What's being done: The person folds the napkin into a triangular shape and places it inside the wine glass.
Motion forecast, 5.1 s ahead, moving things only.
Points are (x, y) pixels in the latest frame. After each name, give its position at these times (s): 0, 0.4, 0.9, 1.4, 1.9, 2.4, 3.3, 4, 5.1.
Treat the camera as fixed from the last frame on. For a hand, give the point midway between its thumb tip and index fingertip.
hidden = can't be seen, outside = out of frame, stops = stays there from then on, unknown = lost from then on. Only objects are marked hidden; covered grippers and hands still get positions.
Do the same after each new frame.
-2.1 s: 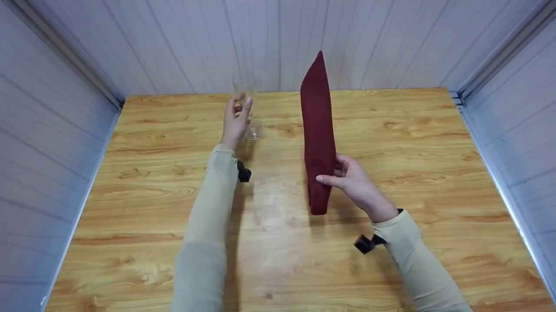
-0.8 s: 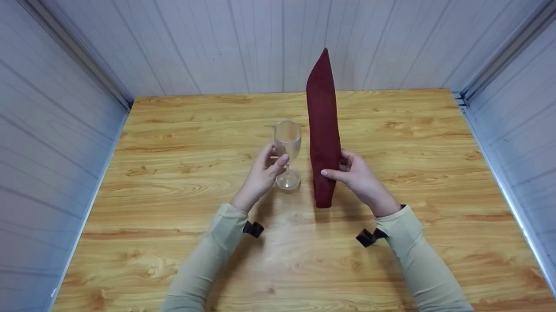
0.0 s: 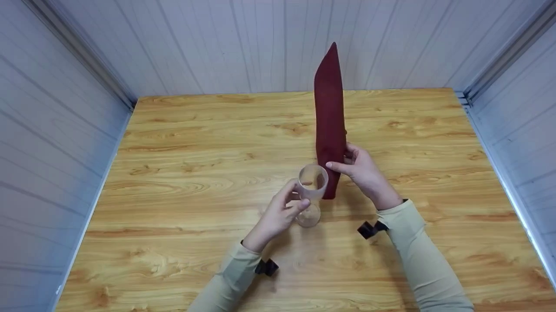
dark red cloth napkin: (329, 121) (327, 119) (326, 116) (328, 115) (328, 111) (321, 100) (323, 90) (324, 84) (328, 98)
clear stemmed wine glass: (311, 194) (324, 201) stops
left hand: (307, 194) (320, 199) (323, 199) (324, 200) (309, 180) (308, 132) (320, 121) (323, 115) (325, 137)
right hand: (324, 153) (322, 152) (321, 148) (321, 147) (321, 142) (321, 129) (324, 116) (334, 132) (331, 158)

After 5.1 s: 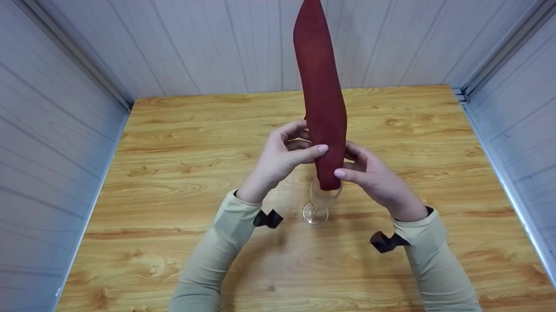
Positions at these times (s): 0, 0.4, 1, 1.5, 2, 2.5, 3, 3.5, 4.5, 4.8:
dark red cloth napkin: (322, 97) (323, 104) (322, 113) (329, 116) (330, 116) (326, 115) (323, 116) (315, 96) (313, 88) (314, 88)
clear stemmed wine glass: (322, 198) (322, 198) (322, 198) (322, 198) (322, 198) (320, 200) (320, 200) (314, 177) stops
left hand: (320, 136) (320, 142) (318, 146) (321, 150) (320, 144) (318, 149) (318, 154) (310, 132) stops
right hand: (327, 156) (326, 161) (324, 166) (324, 168) (322, 172) (324, 167) (325, 169) (319, 149) (317, 129) (316, 133)

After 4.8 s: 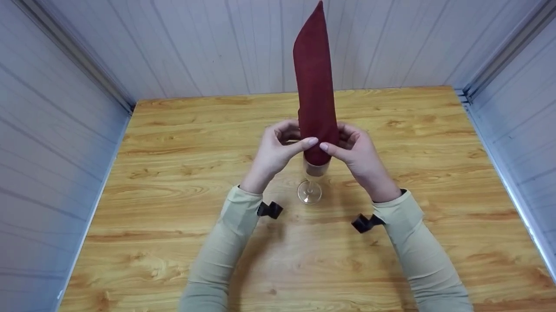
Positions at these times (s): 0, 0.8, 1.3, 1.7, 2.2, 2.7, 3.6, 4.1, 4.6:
clear stemmed wine glass: (314, 175) (314, 175) (314, 175) (314, 175) (314, 175) (314, 175) (312, 174) (312, 155) (311, 155)
left hand: (310, 133) (309, 131) (309, 132) (310, 137) (309, 142) (308, 144) (306, 147) (305, 128) (304, 126)
right hand: (318, 136) (329, 132) (329, 138) (321, 141) (322, 143) (317, 144) (319, 148) (318, 129) (320, 127)

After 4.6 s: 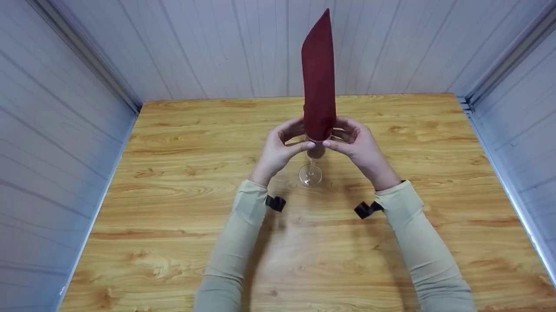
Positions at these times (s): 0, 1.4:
right hand: (324, 130) (324, 92)

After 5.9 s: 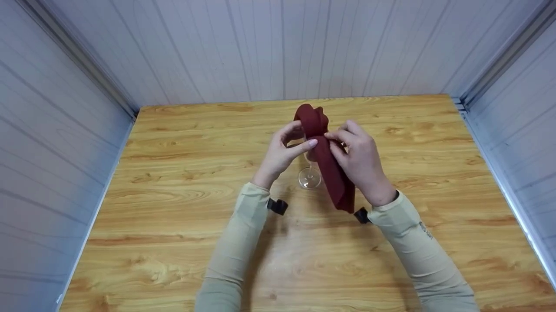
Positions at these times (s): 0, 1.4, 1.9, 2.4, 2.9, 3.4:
right hand: (324, 136) (328, 150) (327, 145) (327, 133) (325, 136) (321, 139)

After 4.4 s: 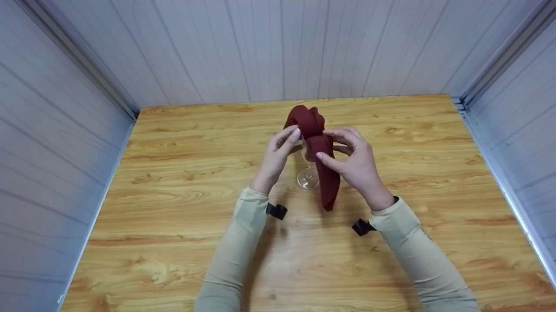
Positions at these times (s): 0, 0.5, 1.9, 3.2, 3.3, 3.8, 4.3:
left hand: (299, 129) (291, 130) (282, 124) (293, 139) (293, 140) (303, 145) (302, 139)
right hand: (318, 141) (325, 137) (335, 133) (334, 136) (335, 136) (333, 137) (331, 133)

